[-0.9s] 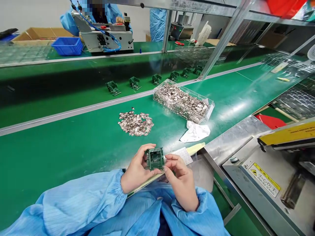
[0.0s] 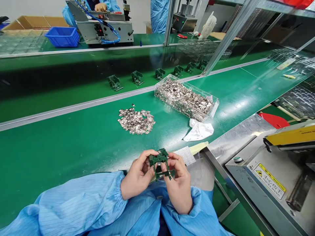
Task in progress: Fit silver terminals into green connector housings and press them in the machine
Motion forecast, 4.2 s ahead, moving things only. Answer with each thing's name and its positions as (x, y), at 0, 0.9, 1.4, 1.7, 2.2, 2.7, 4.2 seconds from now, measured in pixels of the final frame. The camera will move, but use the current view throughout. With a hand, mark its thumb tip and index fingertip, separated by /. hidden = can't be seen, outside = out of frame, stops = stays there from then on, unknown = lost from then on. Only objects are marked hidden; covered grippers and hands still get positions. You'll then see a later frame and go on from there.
green connector housing: (160, 163) (169, 173) (190, 151) (189, 150) (189, 152) (191, 155) outside
left hand: (157, 166)/(157, 156) (167, 173)/(167, 162) (193, 153)/(188, 142) (189, 152)/(186, 142) (189, 154)/(185, 142) (187, 157)/(188, 146) outside
right hand: (164, 165)/(162, 167) (178, 175)/(177, 177) (188, 162)/(180, 166) (185, 164)/(178, 170) (198, 168)/(194, 166) (192, 156)/(190, 157) outside

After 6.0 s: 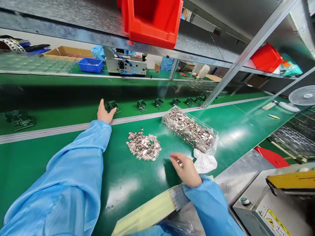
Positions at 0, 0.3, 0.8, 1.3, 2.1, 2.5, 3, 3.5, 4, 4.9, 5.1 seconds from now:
green connector housing: hidden (22, 117) (14, 118) (105, 158) (112, 164) (153, 173) (168, 188) (170, 195) (168, 197) (197, 183) (193, 181)
small silver terminal: hidden hidden (161, 148) (172, 164) (173, 187) (185, 190) (179, 191) hidden hidden hidden hidden
left hand: (115, 111)/(103, 101) (41, 122)/(8, 118) (34, 115)/(6, 113) (108, 166)/(91, 145) (117, 172)/(114, 154) (161, 186)/(152, 168) (173, 206)/(165, 179) (170, 201)/(169, 186) (169, 200)/(167, 185) (198, 191)/(193, 175) (196, 187)/(191, 173)
right hand: (170, 157)/(167, 156) (156, 146)/(156, 148) (161, 146)/(163, 150) (170, 166)/(173, 168) (177, 191)/(171, 186) (190, 193)/(186, 192) (180, 198)/(177, 201) (175, 196)/(173, 199) (173, 197)/(173, 200) (198, 206)/(190, 206) (194, 197)/(186, 205)

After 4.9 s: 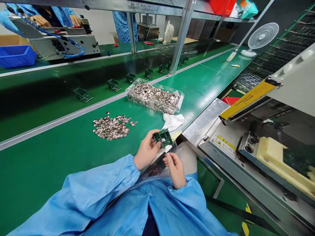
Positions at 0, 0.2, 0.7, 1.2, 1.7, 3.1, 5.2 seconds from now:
green connector housing: (163, 138) (161, 138) (158, 141) (156, 142) (159, 144) (156, 142) hidden
left hand: (163, 143)/(160, 134) (163, 142)/(159, 133) (158, 144)/(155, 135) (155, 145)/(154, 136) (155, 147)/(155, 137) (156, 147)/(153, 137) (214, 163)/(216, 148)
right hand: (167, 154)/(165, 157) (164, 150)/(161, 158) (159, 159)/(158, 168) (165, 148)/(161, 148) (159, 143)/(158, 145) (158, 144)/(162, 141) unknown

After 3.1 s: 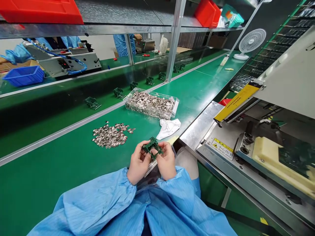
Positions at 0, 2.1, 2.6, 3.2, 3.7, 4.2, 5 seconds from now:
green connector housing: hidden (205, 156) (203, 147) (88, 106) stops
green connector housing: hidden hidden outside outside outside (21, 154) (126, 151)
small silver terminal: hidden hidden hidden hidden (115, 123) (125, 131) hidden
left hand: (152, 152)/(149, 142) (210, 165)/(213, 150) (197, 152)/(199, 138) (75, 113)/(59, 109) outside unknown

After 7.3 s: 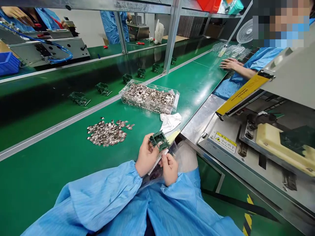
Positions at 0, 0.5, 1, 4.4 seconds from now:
left hand: (163, 142)/(158, 136) (160, 141)/(156, 135) (160, 147)/(159, 137) (73, 106)/(49, 102)
right hand: (162, 153)/(160, 162) (165, 161)/(166, 167) (163, 145)/(162, 146) (142, 129)/(137, 127)

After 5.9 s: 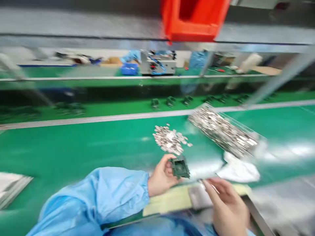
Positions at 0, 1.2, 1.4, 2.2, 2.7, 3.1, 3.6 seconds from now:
green connector housing: (180, 168) (192, 182) (191, 182) (204, 199) (226, 193) (225, 188) (228, 194)
left hand: (187, 185)/(177, 161) (187, 186)/(188, 172) (186, 182)/(187, 172) (199, 196)/(196, 183) (223, 194)/(215, 178) (220, 189)/(213, 175) (217, 194)/(217, 181)
right hand: (205, 186)/(211, 183) (193, 182)/(201, 188) (192, 183)/(199, 184) (214, 204)/(216, 205) (221, 202)/(211, 210) (204, 210)/(204, 223) (231, 203)/(227, 200)

